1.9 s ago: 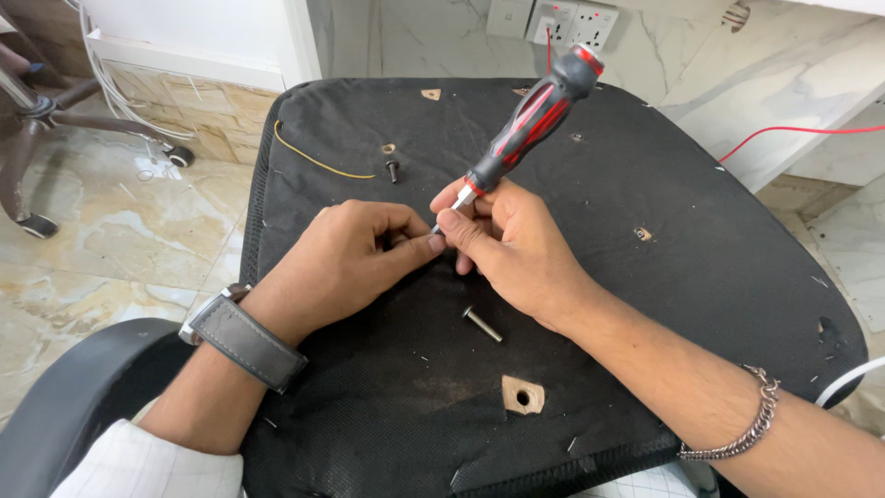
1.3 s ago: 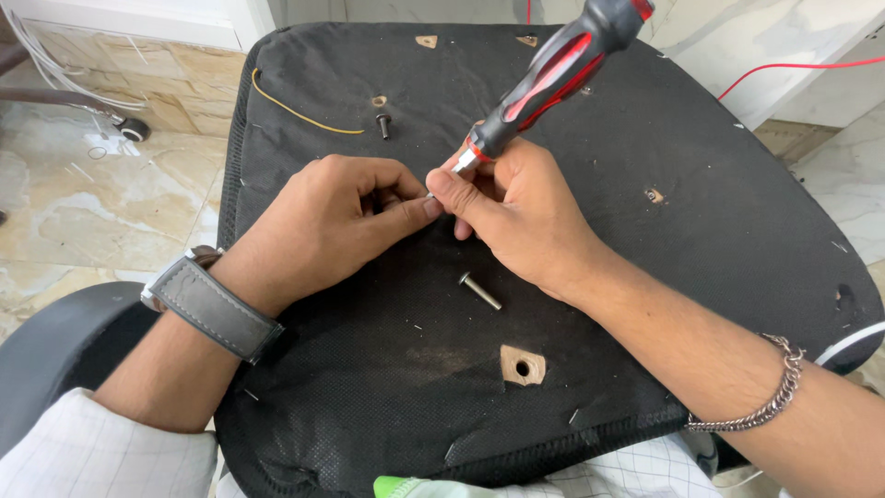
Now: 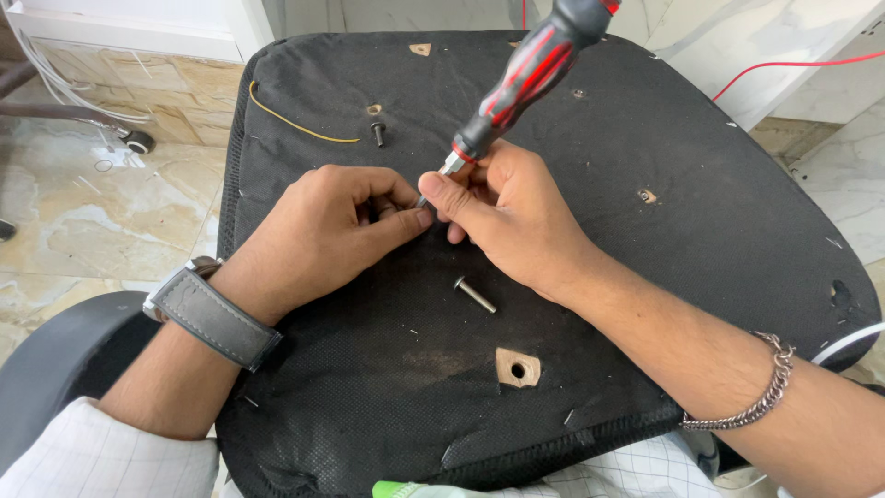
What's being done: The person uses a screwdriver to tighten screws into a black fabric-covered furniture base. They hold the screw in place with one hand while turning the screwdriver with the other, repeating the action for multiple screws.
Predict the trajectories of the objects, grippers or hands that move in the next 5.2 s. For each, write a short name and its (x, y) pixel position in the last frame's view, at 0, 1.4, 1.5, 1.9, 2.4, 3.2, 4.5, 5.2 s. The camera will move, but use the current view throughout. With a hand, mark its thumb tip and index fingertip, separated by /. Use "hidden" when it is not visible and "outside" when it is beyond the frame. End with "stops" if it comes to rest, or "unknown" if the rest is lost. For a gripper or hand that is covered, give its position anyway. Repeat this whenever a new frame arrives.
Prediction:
right hand: (425, 182)/(438, 192) (437, 178)/(431, 184) (437, 176)/(428, 182) (426, 181)/(428, 193) (433, 173)/(427, 182) (429, 176)/(444, 188) (456, 165)/(432, 171) (440, 176)/(423, 180)

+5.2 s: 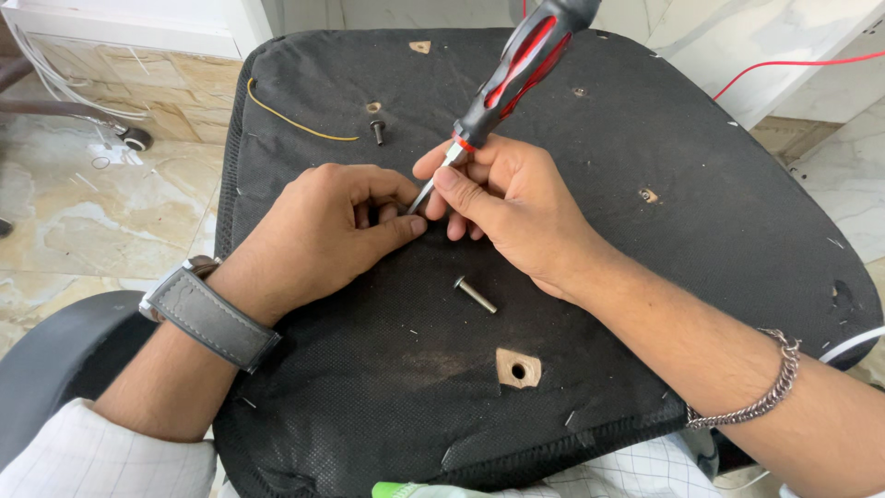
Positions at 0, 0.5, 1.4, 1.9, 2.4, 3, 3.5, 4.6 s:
red and black screwdriver: (494, 105) (504, 110) (573, 101) (601, 91) (639, 137) (713, 129) (724, 124) (617, 186)
black fabric-covered chair seat: (526, 230) (526, 230) (526, 230) (528, 218) (527, 215) (514, 203) (512, 198) (473, 219)
left hand: (417, 229)/(417, 216) (417, 230)/(408, 222) (399, 223)/(407, 179) (299, 195)/(248, 144) (302, 185)/(247, 142) (463, 331)/(422, 193) (510, 359)/(494, 253) (406, 247)/(409, 207)
right hand: (438, 175)/(421, 179) (435, 179)/(426, 184) (494, 120)/(491, 129) (565, 133)/(567, 155) (617, 170)/(664, 195) (695, 153)/(728, 135) (703, 147)/(733, 146) (611, 225)/(637, 200)

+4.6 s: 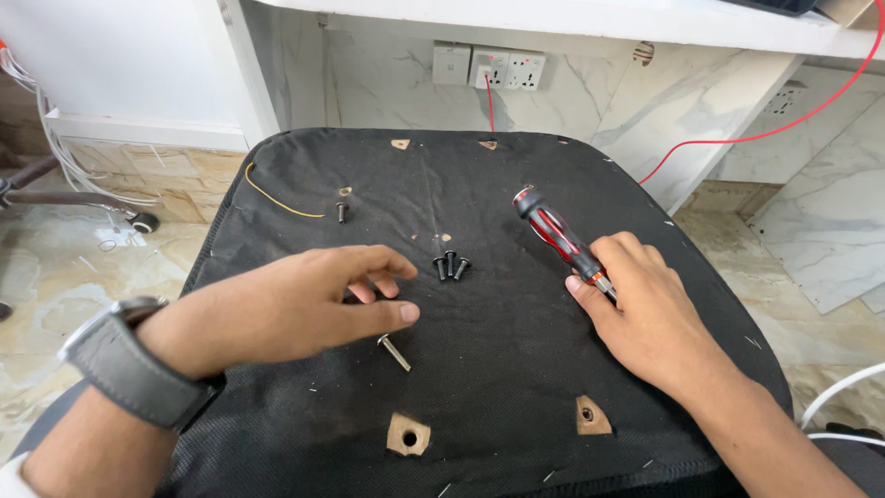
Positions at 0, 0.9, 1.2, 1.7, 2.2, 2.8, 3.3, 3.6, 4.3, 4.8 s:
red and black screwdriver: (574, 253) (560, 128) (543, 135) (545, 146) (558, 151) (573, 157) (582, 160) (575, 136) (540, 122) (549, 114)
left hand: (416, 314)/(413, 283) (470, 224)/(448, 197) (470, 227)/(457, 197) (468, 231)/(457, 203) (474, 233)/(465, 205) (502, 193)/(492, 166) (512, 192)/(502, 165) (513, 194)/(507, 173) (498, 172)/(501, 166) (503, 165)/(509, 159)
right hand: (573, 284)/(591, 263) (532, 119)/(535, 142) (508, 141)/(523, 154) (511, 152)/(524, 161) (521, 159)/(534, 166) (530, 171)/(554, 163) (537, 170)/(558, 170) (543, 140)/(573, 123) (512, 134)/(528, 125) (519, 125)/(538, 114)

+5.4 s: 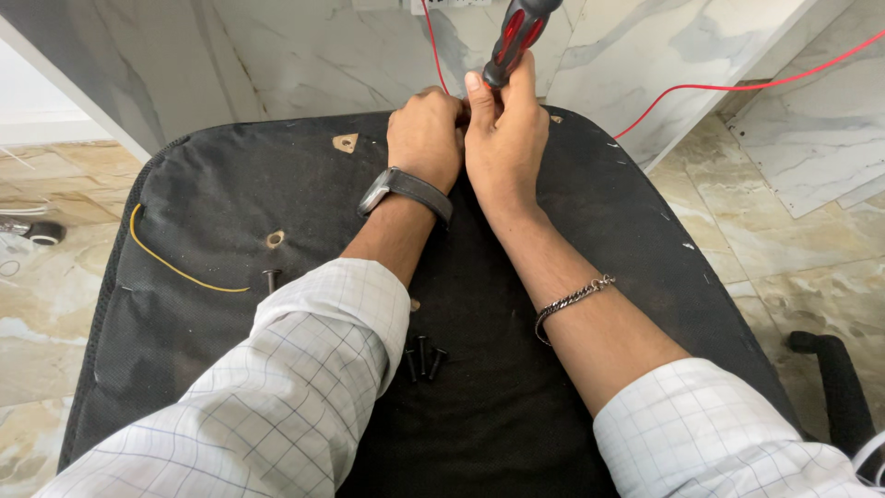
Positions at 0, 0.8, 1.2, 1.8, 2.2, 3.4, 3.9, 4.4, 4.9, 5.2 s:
red and black screwdriver: (509, 50) (528, 50) (512, 46) (496, 43) (509, 50) (503, 41) (524, 54) (515, 47) stops
left hand: (458, 126)/(466, 120) (477, 129)/(466, 128) (470, 123)/(472, 121) (469, 117)/(477, 113) (463, 121)/(457, 123) (463, 113)/(463, 114) (476, 111)/(477, 109) (477, 118)/(485, 108) (472, 125)/(470, 117) (476, 121)/(472, 113)
right hand: (471, 74)/(495, 56) (481, 84)/(500, 108) (478, 84)/(484, 88) (476, 87)/(474, 80) (469, 86)/(478, 109) (471, 84)/(470, 87) (483, 94)/(477, 96) (488, 77)/(490, 93) stops

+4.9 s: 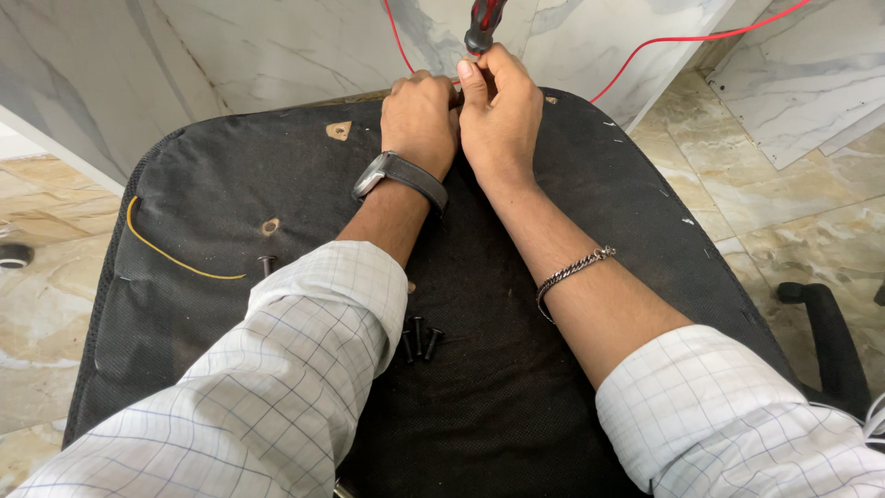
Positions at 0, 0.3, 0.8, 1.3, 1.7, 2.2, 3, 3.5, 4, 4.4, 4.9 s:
right hand: (461, 63)/(468, 80) (463, 61)/(469, 73) (458, 58)/(466, 78) (462, 68)/(468, 78) (456, 67)/(470, 79) (453, 64)/(466, 72) (459, 62)/(462, 74) (461, 64)/(474, 78) (456, 64)/(473, 78) (456, 62)/(460, 65) (464, 55)/(457, 62)

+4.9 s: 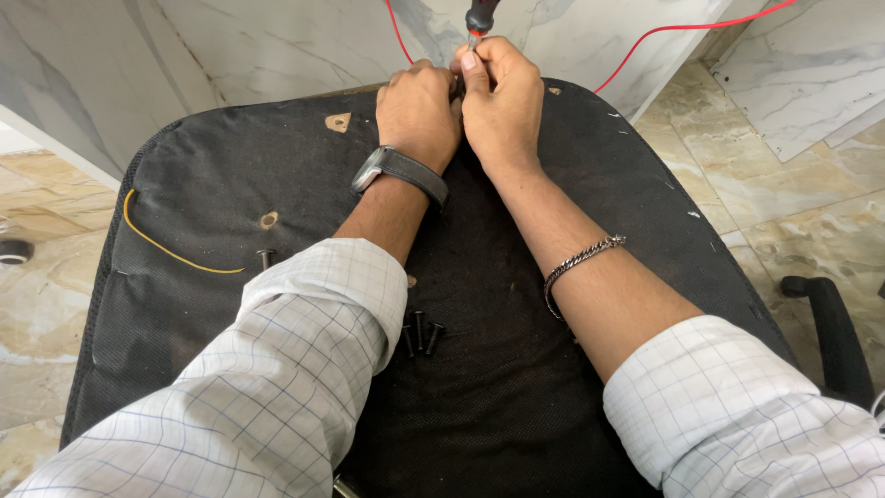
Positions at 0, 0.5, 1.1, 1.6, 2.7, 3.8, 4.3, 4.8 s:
red and black screwdriver: (480, 19) (480, 22) (478, 17) (497, 21) (532, 14) (555, 19) stops
right hand: (464, 49)/(458, 55) (458, 56)/(464, 71) (458, 62)/(464, 78) (471, 59)/(462, 58) (498, 35)/(505, 37) (515, 27)/(522, 29) stops

